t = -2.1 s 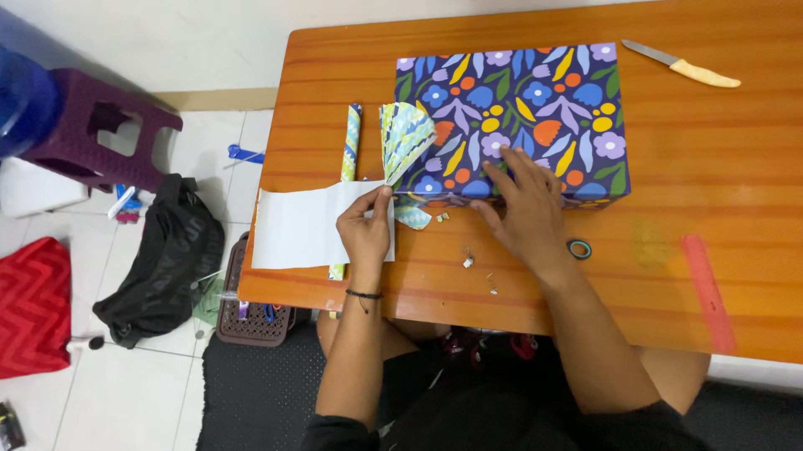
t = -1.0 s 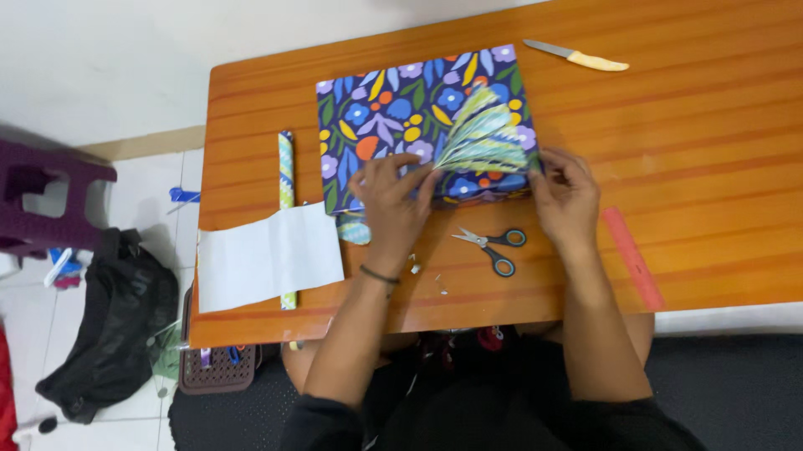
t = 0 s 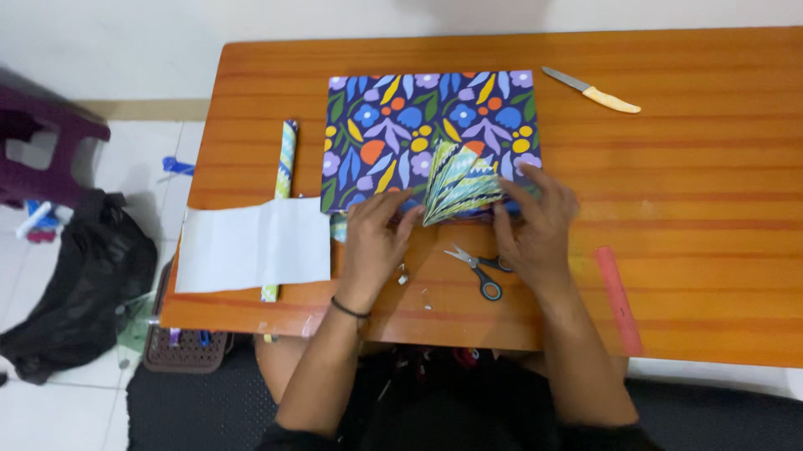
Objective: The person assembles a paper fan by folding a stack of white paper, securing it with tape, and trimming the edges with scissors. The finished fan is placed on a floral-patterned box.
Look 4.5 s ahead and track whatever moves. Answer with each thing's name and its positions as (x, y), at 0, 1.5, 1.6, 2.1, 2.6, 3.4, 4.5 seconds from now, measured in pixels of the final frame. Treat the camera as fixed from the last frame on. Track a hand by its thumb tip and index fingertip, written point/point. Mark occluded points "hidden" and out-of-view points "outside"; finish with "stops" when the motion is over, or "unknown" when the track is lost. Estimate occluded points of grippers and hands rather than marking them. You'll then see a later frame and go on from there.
pleated green and blue paper fan: (457, 183) (453, 190) (441, 188) (439, 182) (436, 188) stops
small strip of clear tape: hidden hidden hidden hidden hidden (272, 351) (349, 338)
left hand: (423, 211)/(411, 194) (416, 211)/(415, 214) (403, 211)/(404, 213) (420, 212)/(413, 198) (409, 220)/(401, 203) (274, 369)/(262, 368) (345, 355)/(339, 350)
right hand: (501, 209)/(506, 185) (489, 171)/(486, 167) (501, 162)/(500, 160) (467, 187)/(458, 175) (463, 175)/(457, 167) (324, 352)/(313, 345) (373, 350)/(346, 310)

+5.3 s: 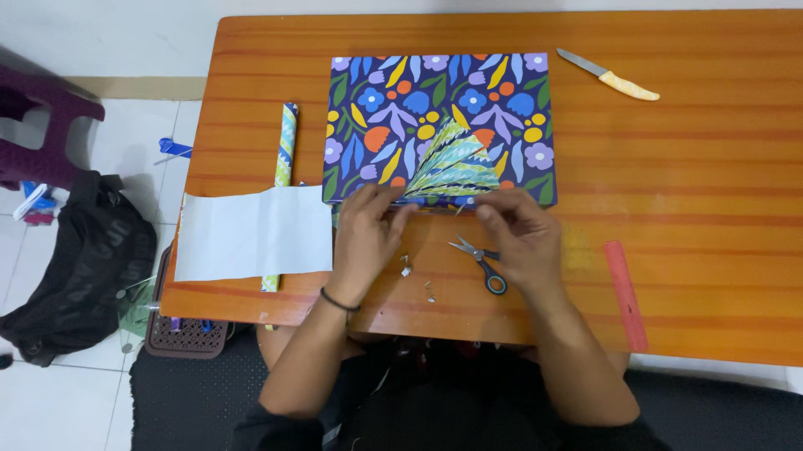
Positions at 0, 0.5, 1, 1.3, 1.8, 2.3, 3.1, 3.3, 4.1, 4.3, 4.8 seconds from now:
pleated green and blue paper fan: (452, 165) (443, 83) (461, 114) (472, 99) (470, 96) (464, 93) (473, 96) (471, 95) stops
small strip of clear tape: (464, 208) (480, 195) (484, 189) (490, 178) (437, 153) (435, 139) (424, 130) (426, 134) hidden hidden hidden
left hand: (411, 206)/(400, 188) (404, 132)/(404, 126) (418, 154)/(413, 147) (431, 145)/(431, 144) (427, 150)/(429, 143) (427, 142)/(425, 137) (421, 143)/(412, 131) (422, 142)/(417, 133) (420, 153)/(418, 137) stops
right hand: (482, 210)/(480, 200) (496, 203)/(492, 192) (498, 208)/(495, 195) (502, 185)/(499, 176) (444, 161)/(442, 151) (446, 155)/(440, 140) (430, 126)/(429, 134) (431, 130)/(431, 142) (431, 139)/(445, 142) (432, 143)/(453, 137) (436, 151)/(463, 140)

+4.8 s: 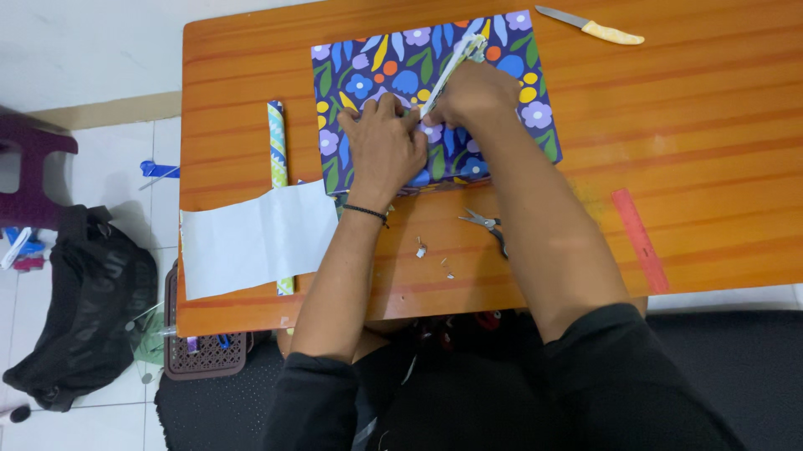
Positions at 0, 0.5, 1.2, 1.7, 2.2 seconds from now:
pleated green and blue paper fan: (454, 68) (463, 65) (455, 58) (434, 62) (424, 70)
left hand: (414, 131)/(417, 118) (434, 118)/(420, 105) (435, 76)/(428, 64) (414, 97)/(392, 96) (398, 116)/(391, 113)
right hand: (433, 129)/(458, 114) (531, 94)/(551, 105) (477, 94)/(479, 58) (475, 90)/(476, 64) (481, 40)/(495, 5)

